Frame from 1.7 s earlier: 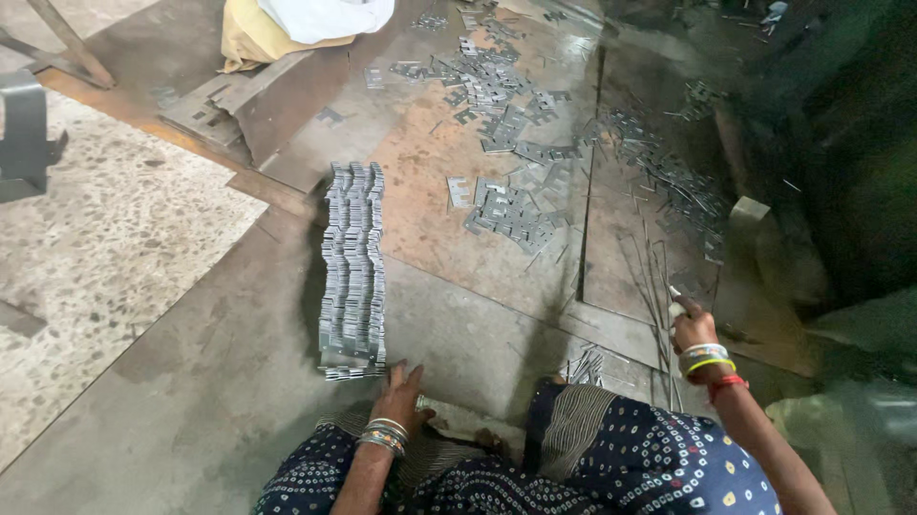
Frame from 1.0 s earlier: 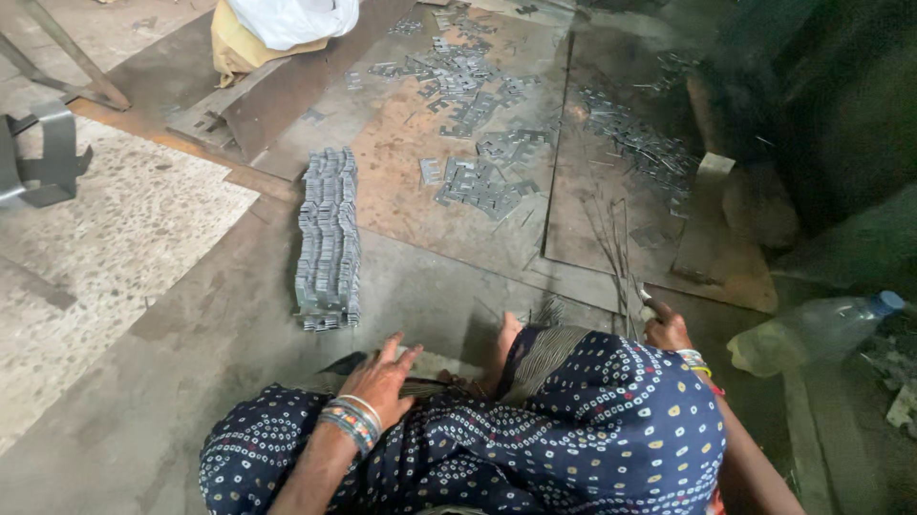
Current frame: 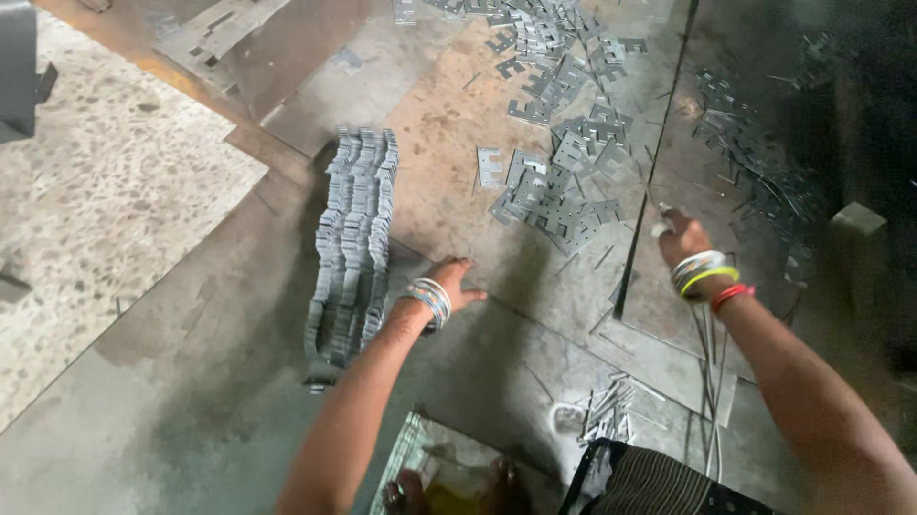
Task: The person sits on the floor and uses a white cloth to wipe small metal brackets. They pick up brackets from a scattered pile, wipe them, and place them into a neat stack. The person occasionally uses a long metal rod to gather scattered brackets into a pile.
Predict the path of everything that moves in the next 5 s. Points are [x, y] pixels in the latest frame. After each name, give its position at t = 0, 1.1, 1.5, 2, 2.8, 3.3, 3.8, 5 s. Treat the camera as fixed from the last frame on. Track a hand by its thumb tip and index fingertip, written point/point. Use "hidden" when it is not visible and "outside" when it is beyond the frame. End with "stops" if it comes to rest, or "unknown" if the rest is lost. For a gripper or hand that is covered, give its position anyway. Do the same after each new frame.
long thin metal rod: [620, 126] [548, 31] [579, 64] [536, 3] outside [556, 95] outside [609, 81]
loose pile of E-shaped metal brackets: [552, 40] [552, 40] [552, 40] [552, 40] outside outside outside [528, 17]
left hand: [485, 295]/[474, 258] [481, 201]/[442, 176] [480, 199]/[442, 175] [479, 198]/[440, 174] [477, 198]/[439, 176] [478, 196]/[441, 176] [479, 192]/[441, 172] [479, 187]/[443, 164]
right hand: [682, 223]/[676, 204] [562, 75]/[560, 64] [611, 156]/[607, 136] [546, 23]/[545, 14] [559, 60]/[548, 48] [672, 208]/[655, 182] [582, 41]/[571, 27] [658, 192]/[651, 176]

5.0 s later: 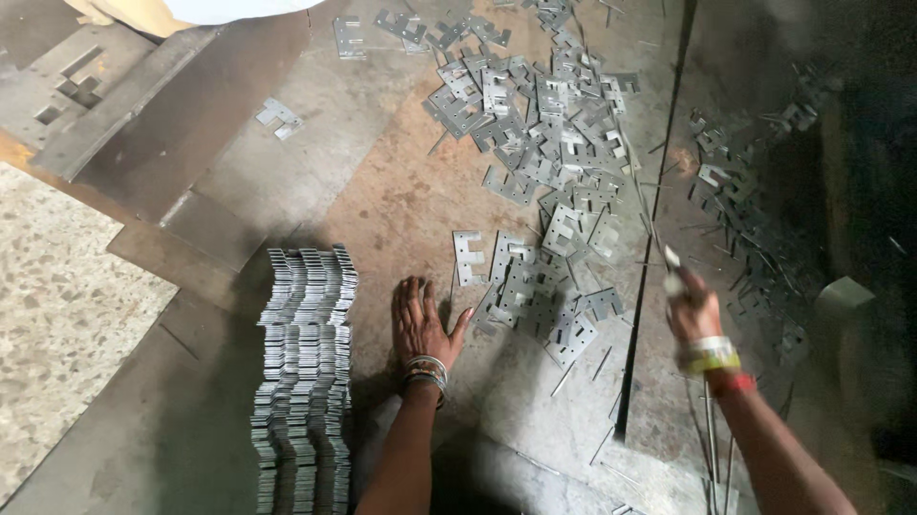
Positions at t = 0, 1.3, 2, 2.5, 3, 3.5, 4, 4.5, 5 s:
long thin metal rod: [629, 150] [600, 57] [677, 137] [649, 152] [660, 314] [589, 201] [593, 315] [603, 270] [621, 226]
loose pile of E-shaped metal brackets: [537, 114] [534, 112] [545, 107] [566, 119] [566, 119] [566, 119] [561, 154] [583, 152] [564, 147]
left hand: [470, 310]/[424, 278] [475, 310]/[428, 277] [475, 309]/[429, 276] [478, 312]/[431, 279] [447, 438]/[450, 374] outside outside outside outside
right hand: [682, 296]/[674, 272] [613, 104]/[616, 94] [705, 278]/[702, 253] [685, 297]/[678, 266] [698, 476]/[705, 448] [625, 311]/[619, 287] [657, 483]/[653, 448] [659, 406]/[651, 375] [656, 337]/[646, 308]

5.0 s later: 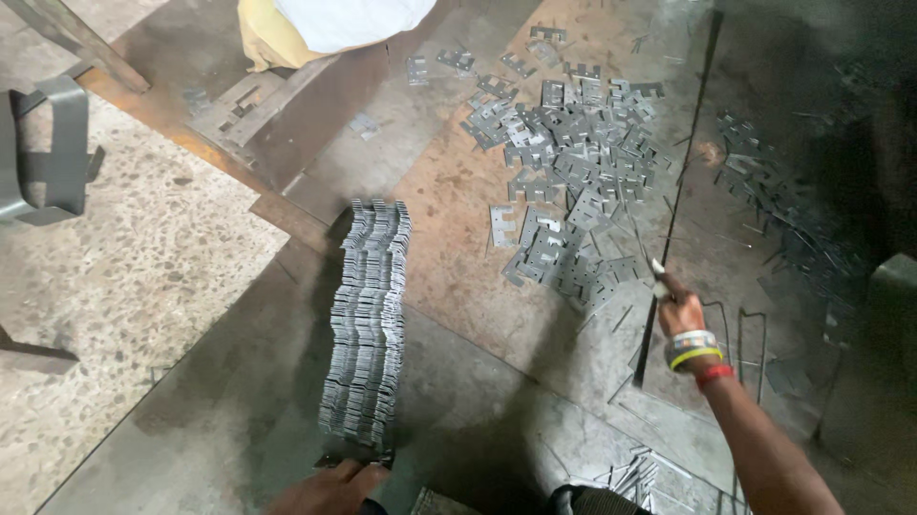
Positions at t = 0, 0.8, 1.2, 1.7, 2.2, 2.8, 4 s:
long thin metal rod: [628, 203] [620, 329] [556, 210] [555, 191] [535, 181] [569, 204] [578, 222]
loose pile of E-shaped metal brackets: [576, 146] [574, 158] [564, 172] [577, 156] [570, 141] [566, 145] [576, 175]
left hand: [362, 501]/[380, 474] outside/[425, 479] outside/[413, 498] outside/[409, 494] [402, 498]/[416, 470] outside/[418, 488] outside/[439, 489]
right hand: [669, 297]/[658, 274] [701, 507]/[698, 470] [645, 380]/[638, 350] [646, 327]/[635, 301] [605, 294]/[593, 270] [641, 348]/[634, 318] [674, 360]/[658, 327]

